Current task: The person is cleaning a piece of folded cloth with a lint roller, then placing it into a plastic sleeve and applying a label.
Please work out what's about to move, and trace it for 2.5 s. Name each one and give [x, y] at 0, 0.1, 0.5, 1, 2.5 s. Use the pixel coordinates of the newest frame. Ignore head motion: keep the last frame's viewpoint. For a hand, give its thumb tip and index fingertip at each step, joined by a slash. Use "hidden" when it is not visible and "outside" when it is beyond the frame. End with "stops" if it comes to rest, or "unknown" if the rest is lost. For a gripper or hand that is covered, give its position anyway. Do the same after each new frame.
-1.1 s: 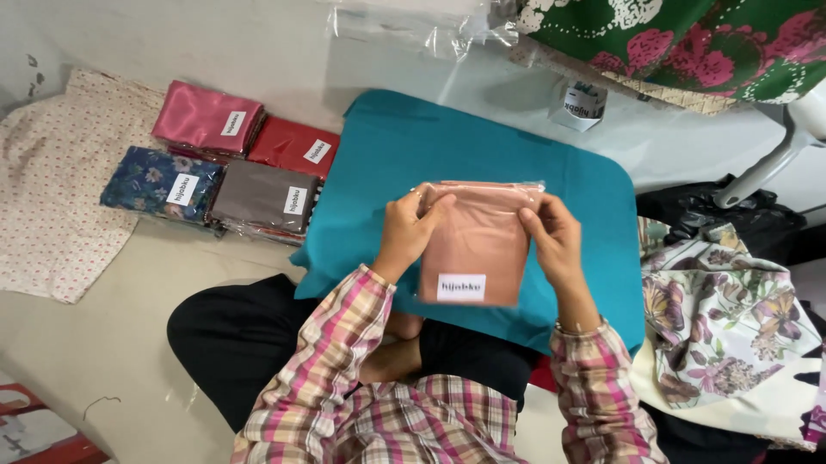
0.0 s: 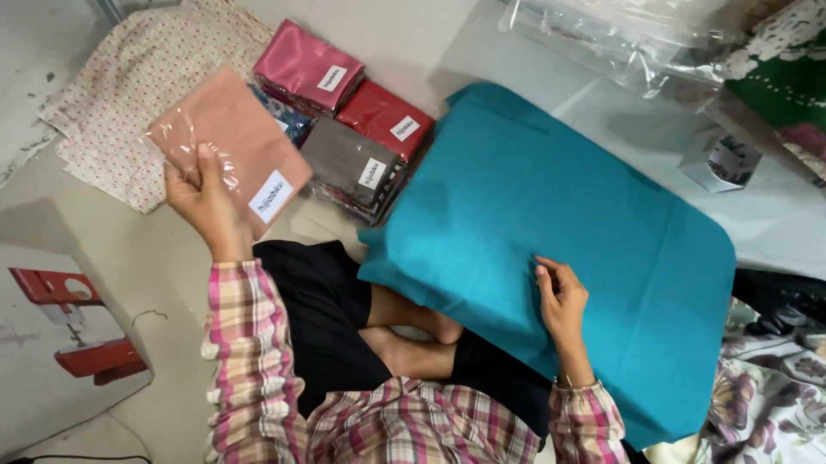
peach folded cloth in labeled plastic sleeve: [232, 151] [246, 140] [328, 128] [352, 164] [347, 156]
left hand: [206, 139]/[194, 138] [221, 130]/[211, 130] [296, 122]/[302, 132] [326, 165]/[313, 172] [379, 186]/[366, 166]

